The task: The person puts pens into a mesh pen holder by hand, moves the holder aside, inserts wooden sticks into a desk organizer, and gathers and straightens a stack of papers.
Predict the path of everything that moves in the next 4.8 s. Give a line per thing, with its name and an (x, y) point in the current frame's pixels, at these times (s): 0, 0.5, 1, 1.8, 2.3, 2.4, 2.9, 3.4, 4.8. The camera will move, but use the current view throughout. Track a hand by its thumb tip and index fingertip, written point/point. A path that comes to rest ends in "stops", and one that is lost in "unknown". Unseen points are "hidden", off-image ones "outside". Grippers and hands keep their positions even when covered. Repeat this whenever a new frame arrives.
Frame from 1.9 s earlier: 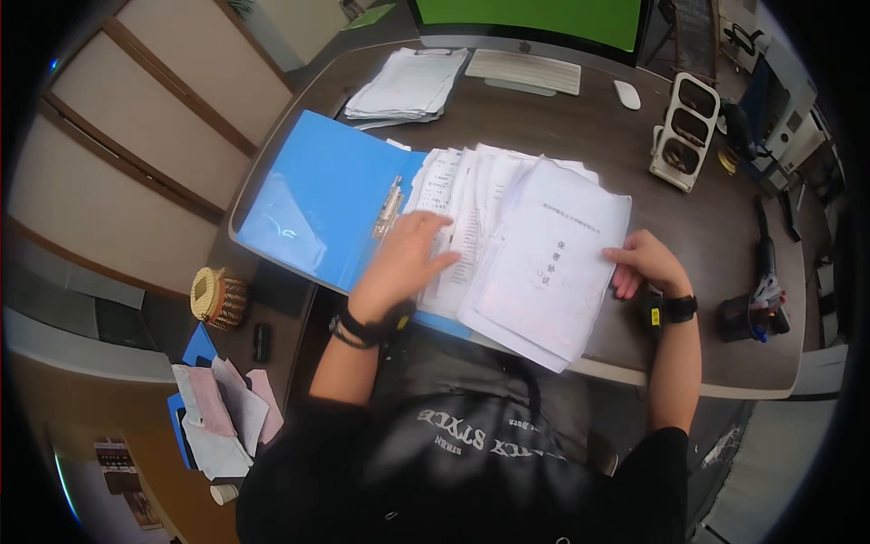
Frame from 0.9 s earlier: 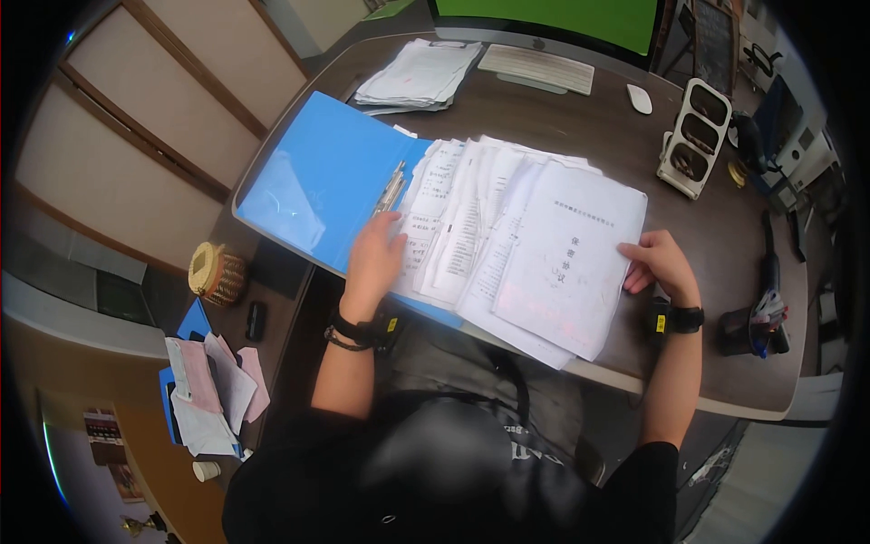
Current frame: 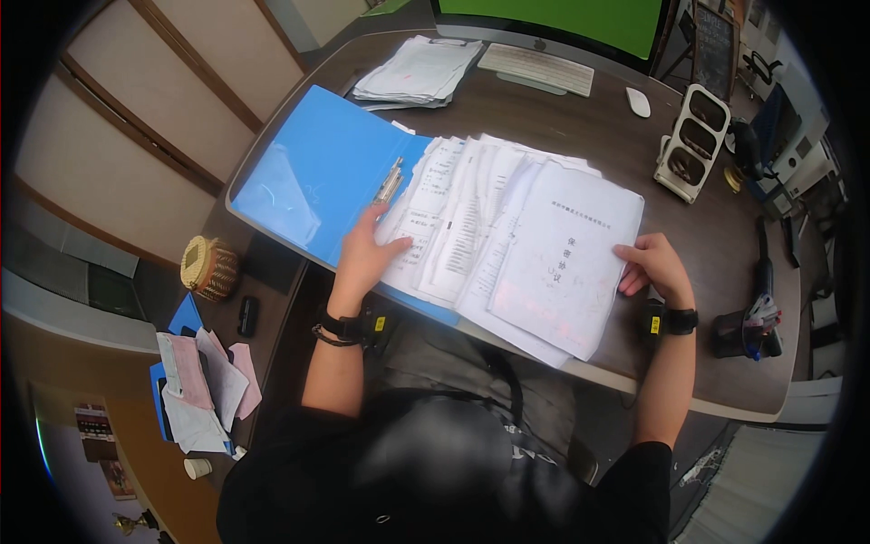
stack of white printed papers: (522, 249) (532, 250) (546, 252) (559, 255) (573, 256) (576, 258) (586, 259) (581, 259) (575, 211)
left hand: (402, 240)/(385, 210) (424, 246)/(413, 213) (442, 248)/(434, 215) (468, 254)/(463, 220) (498, 262)/(495, 226) (505, 264)/(502, 228) (530, 271)/(527, 241) (504, 239)/(514, 215) (537, 174)/(539, 158)
right hand: (619, 248)/(622, 264) (624, 245)/(626, 263) (631, 244)/(635, 261) (633, 244)/(638, 261) (634, 244)/(639, 262) (635, 244)/(639, 261) (636, 240)/(640, 258) (636, 244)/(646, 254) (659, 206)/(655, 226)

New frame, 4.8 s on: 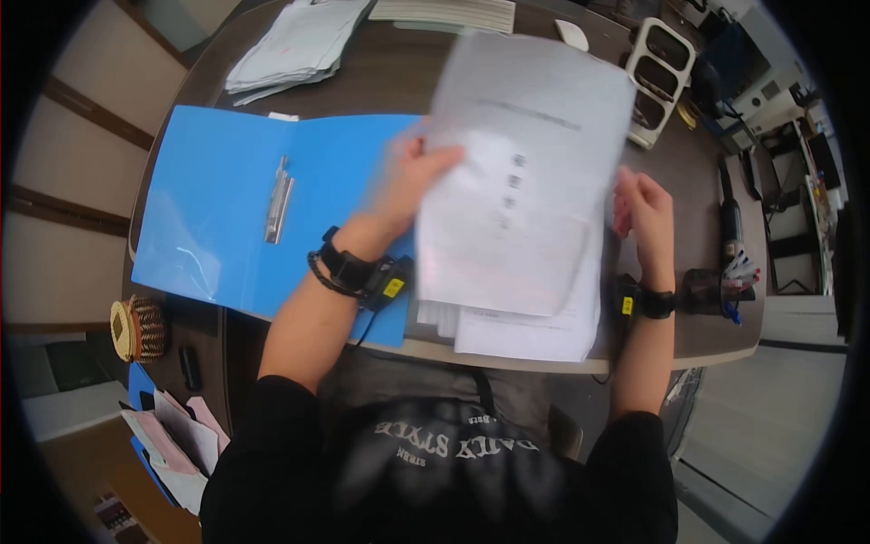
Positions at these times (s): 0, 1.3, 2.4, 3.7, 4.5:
stack of white printed papers: (517, 190) (515, 204) (530, 207) (554, 224) (559, 228)
left hand: (460, 153)/(460, 127) (455, 157)/(461, 139) (474, 167)/(462, 150) (466, 185)/(457, 162) (488, 225)/(504, 172)
right hand: (624, 170)/(618, 192) (621, 187)/(619, 192) (626, 178)/(607, 153) (623, 191)/(613, 188) (629, 189)/(621, 173)

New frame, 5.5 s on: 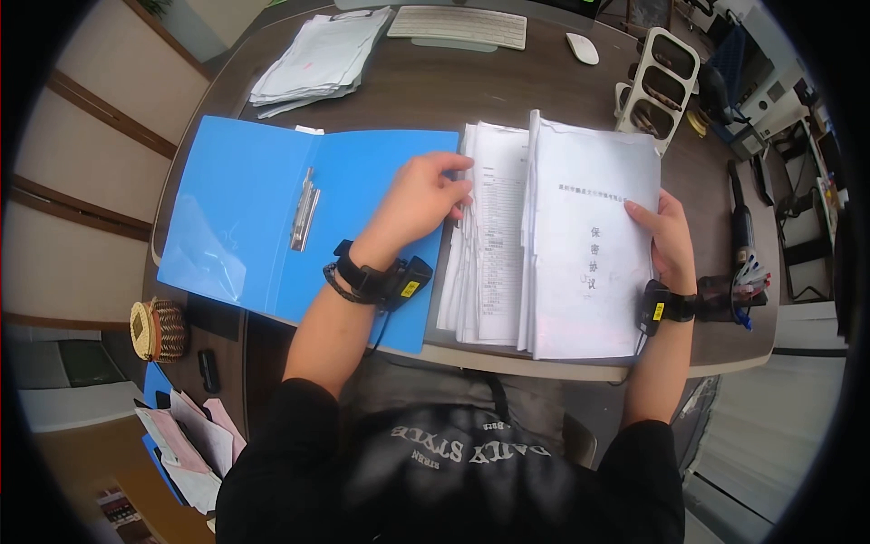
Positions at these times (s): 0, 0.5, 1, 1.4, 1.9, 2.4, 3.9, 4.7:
stack of white printed papers: (578, 242) (570, 257) (573, 244) (576, 242) (565, 248) (553, 244) (567, 249) (564, 259)
left hand: (470, 185)/(471, 169) (476, 200)/(478, 175) (482, 196)/(482, 181) (487, 199)/(489, 167) (490, 204)/(487, 169) (503, 220)/(496, 157) (480, 182)/(480, 156) (478, 199)/(474, 174)

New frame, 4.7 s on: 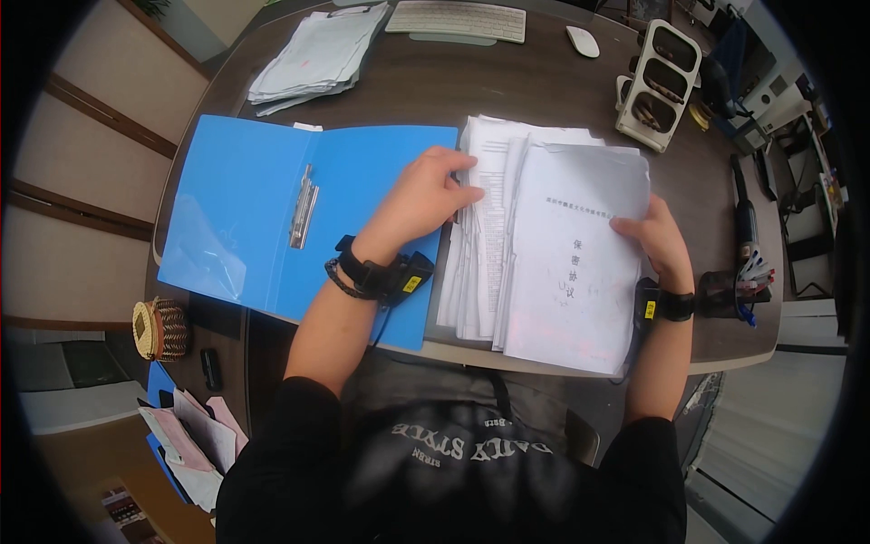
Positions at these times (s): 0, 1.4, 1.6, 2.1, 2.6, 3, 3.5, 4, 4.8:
stack of white printed papers: (565, 254) (567, 252) (568, 251) (580, 240) (572, 245) (564, 244) stops
left hand: (477, 194)/(473, 169) (476, 195)/(471, 170) (477, 201)/(473, 172) (485, 187)/(487, 174) (486, 182)/(485, 157) (488, 183)/(492, 171) (494, 182)/(496, 155) (500, 195)/(498, 152) (505, 206)/(510, 145)
right hand: (616, 223)/(613, 201) (618, 221)/(615, 201) (619, 221)/(614, 200) (644, 210)/(639, 184) (622, 218)/(619, 183) (613, 220)/(609, 191) (608, 217)/(605, 190) (609, 204)/(617, 168) (619, 226)/(615, 182)

